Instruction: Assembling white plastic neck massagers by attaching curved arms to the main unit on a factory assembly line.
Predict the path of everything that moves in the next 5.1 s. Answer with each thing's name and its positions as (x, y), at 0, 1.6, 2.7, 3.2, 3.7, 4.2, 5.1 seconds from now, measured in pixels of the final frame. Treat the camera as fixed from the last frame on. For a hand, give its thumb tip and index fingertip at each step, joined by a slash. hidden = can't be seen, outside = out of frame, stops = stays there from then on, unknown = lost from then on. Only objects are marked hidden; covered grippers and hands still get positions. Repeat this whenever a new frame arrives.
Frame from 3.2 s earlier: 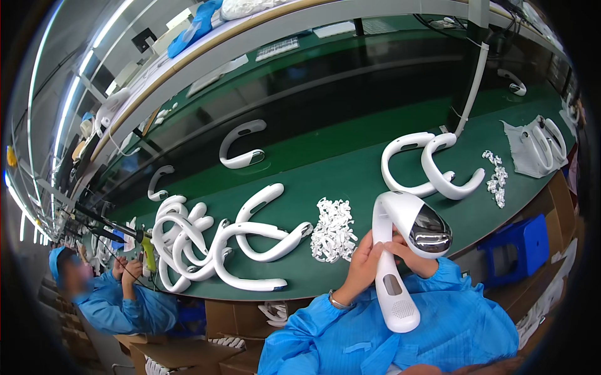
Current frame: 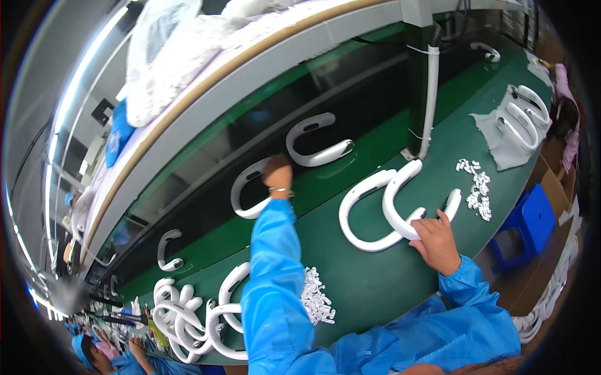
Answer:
white U-shaped neck massager: (237, 199) (294, 274) (316, 287) (341, 299) (363, 314) (387, 279) (417, 271)
small white plastic cap: hidden (347, 256) (331, 299) hidden hidden hidden hidden
small white plastic cap: hidden hidden hidden hidden hidden (485, 197) (414, 259)
left hand: (283, 161)/(278, 165) (304, 271)/(317, 268) (343, 302)/(337, 280) (350, 310)/(350, 292) (361, 319)/(365, 307) (392, 290)/(398, 292) (414, 275)/(408, 255)
right hand: (417, 246)/(417, 225) (350, 248)/(346, 255) (346, 304)/(341, 298) (365, 304)/(361, 297) (375, 307)/(370, 300) (485, 207)/(484, 198) (418, 271)/(416, 264)

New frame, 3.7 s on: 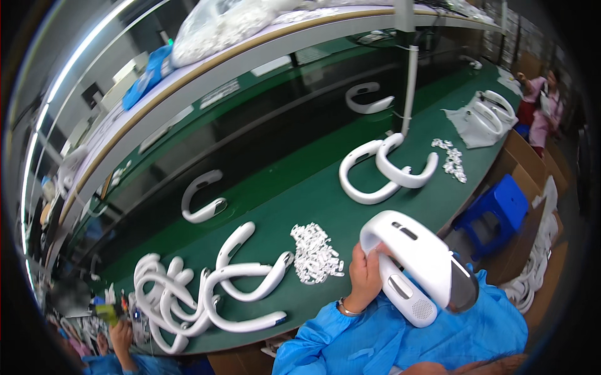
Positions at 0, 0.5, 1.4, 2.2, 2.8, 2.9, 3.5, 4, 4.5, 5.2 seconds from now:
white U-shaped neck massager: (383, 230) (392, 210) (417, 192) (411, 233) (410, 234) (406, 229) (348, 112) (391, 99) stops
white U-shaped neck massager: (187, 207) (187, 207) (187, 207) (187, 207) (187, 207) (187, 207) (187, 207) (265, 157) (334, 141) (413, 218)
small white plastic cap: hidden (456, 163) (408, 199) hidden hidden hidden hidden hidden hidden hidden
small white plastic cap: hidden hidden hidden hidden hidden hidden hidden (432, 149) (419, 150) (406, 188)
left hand: (375, 254)/(375, 243) (391, 238)/(397, 241) (409, 220)/(400, 205) (410, 238)/(402, 218) (408, 239)/(403, 221) (402, 232)/(395, 215) (287, 144)/(286, 150) (250, 174)/(246, 175) (302, 180)/(298, 174) (391, 229)/(380, 215)
right hand: (382, 247)/(377, 241) (457, 171)/(455, 164) (414, 210)/(411, 203) (416, 232)/(416, 214) (413, 240)/(410, 221) (406, 234)/(405, 216) (444, 146)/(441, 139) (437, 152)/(435, 151) (425, 152)/(419, 148) (398, 220)/(395, 209)

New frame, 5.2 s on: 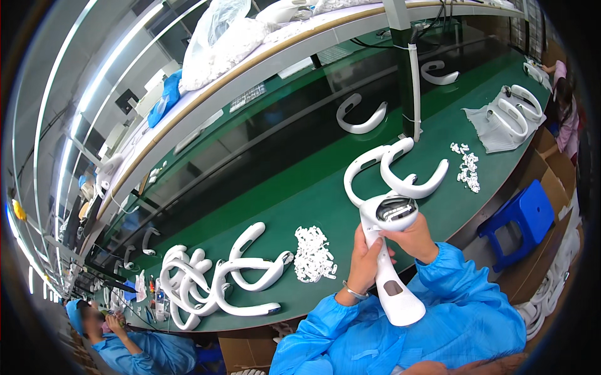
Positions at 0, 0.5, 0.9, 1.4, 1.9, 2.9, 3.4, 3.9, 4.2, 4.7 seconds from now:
white U-shaped neck massager: (376, 239) (373, 239) (372, 239) (366, 246) (365, 242) (314, 267) (292, 268) (312, 246) (320, 247) (324, 258)
small white plastic cap: (401, 200) (383, 231) (382, 241) (385, 250) (376, 246) hidden hidden hidden hidden hidden
left hand: (381, 240)/(374, 225) (377, 239)/(378, 230) (377, 242)/(379, 233) (375, 245)/(376, 237) (376, 250)/(375, 239) (338, 287)/(345, 282) (330, 277)/(332, 269) (350, 266)/(350, 254) stops
right hand: (385, 234)/(382, 222) (391, 238)/(389, 233) (393, 248)/(389, 242) (390, 254)/(386, 245) (383, 251)/(381, 246) (342, 245)/(339, 243) (345, 252)/(346, 248) (351, 260)/(347, 253) (355, 262)/(350, 251) (355, 266)/(356, 249)

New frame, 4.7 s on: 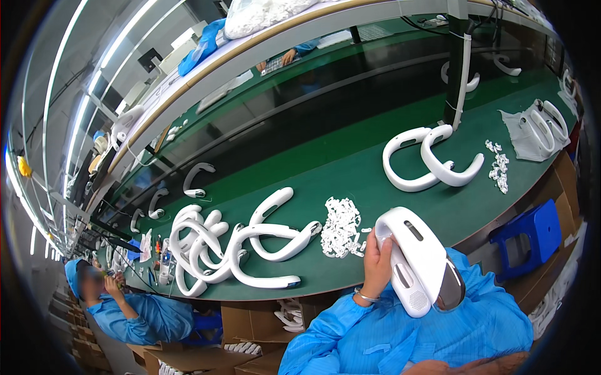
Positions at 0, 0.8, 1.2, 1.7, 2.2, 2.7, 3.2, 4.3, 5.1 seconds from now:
white U-shaped neck massager: (394, 227) (328, 130) (382, 104) stops
white U-shaped neck massager: (436, 170) (436, 170) (436, 170) (430, 184) (419, 193) (423, 208) (413, 219) (410, 213) (400, 211)
small white plastic cap: hidden hidden hidden (496, 152) (438, 192) (433, 207) (436, 233) hidden (447, 195)
left hand: (389, 242)/(385, 229) (324, 140)/(324, 142) (415, 128)/(405, 150) (432, 157)/(433, 159) (418, 200)/(422, 199) (426, 220)/(427, 203) (410, 206)/(416, 208) (415, 226)/(418, 224) (412, 229)/(414, 229)
right hand: (393, 245)/(395, 227) (485, 200)/(486, 194) (501, 174)/(499, 170) (499, 159)/(498, 155) (445, 196)/(441, 194) (439, 212)/(434, 209) (441, 238)/(436, 237) (435, 232)/(430, 228) (454, 199)/(454, 195)

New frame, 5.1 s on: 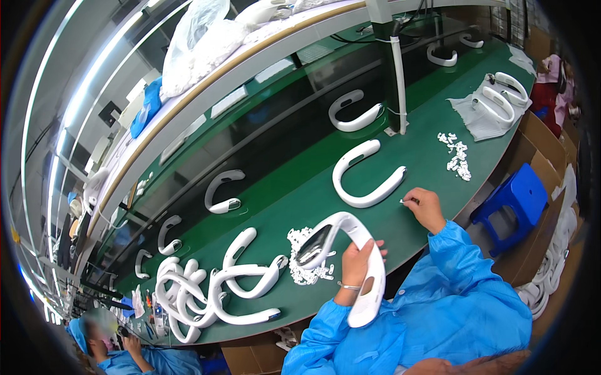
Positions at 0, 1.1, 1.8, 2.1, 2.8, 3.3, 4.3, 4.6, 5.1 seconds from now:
white U-shaped neck massager: (355, 230) (362, 239) (365, 241) (363, 240) (372, 247) (327, 159) (337, 106) stops
white U-shaped neck massager: (209, 200) (209, 200) (209, 200) (209, 200) (209, 200) (209, 200) (278, 150) (295, 145) (326, 201)
small white plastic cap: (403, 201) (379, 222) hidden hidden hidden hidden hidden hidden hidden
small white plastic cap: hidden hidden hidden hidden hidden hidden (440, 134) (402, 142) (339, 201)
left hand: (372, 243)/(375, 243) (372, 240)/(368, 230) (374, 241)/(367, 230) (376, 244)/(369, 231) (375, 249)/(371, 234) (321, 160)/(318, 156) (281, 163)/(278, 163) (306, 171)/(308, 167) (338, 216)/(337, 205)
right hand: (411, 203)/(410, 199) (386, 224)/(376, 217) (384, 232)/(380, 228) (376, 243)/(374, 237) (383, 244)/(378, 236) (411, 212)/(405, 204) (445, 137)/(442, 133) (409, 145)/(401, 133) (348, 200)/(343, 198)

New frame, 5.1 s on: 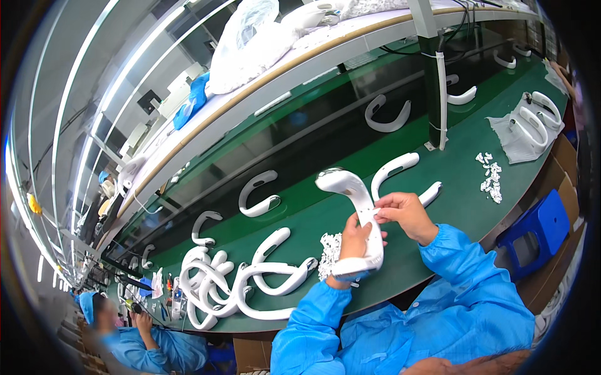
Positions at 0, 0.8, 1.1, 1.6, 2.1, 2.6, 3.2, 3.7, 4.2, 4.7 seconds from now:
white U-shaped neck massager: (366, 214) (375, 261) (364, 260) (341, 254) (295, 269) (298, 269) (309, 245) (327, 241) (334, 246) (354, 253)
left hand: (371, 226)/(372, 215) (379, 243)/(377, 231) (378, 246)/(375, 235) (374, 244)/(377, 239) (323, 283)/(325, 274) (335, 278)/(334, 266) (355, 261)/(351, 246) (366, 260)/(360, 246) (367, 259)/(362, 247) (374, 262)/(368, 247)
right hand: (383, 212)/(378, 210) (389, 241)/(383, 222) (385, 249)/(382, 238) (380, 237)/(376, 227) (368, 248)/(362, 243) (354, 259)/(353, 257) (359, 249)/(352, 245) (369, 247)/(366, 246) (370, 251)/(366, 243) (377, 258)/(373, 248)

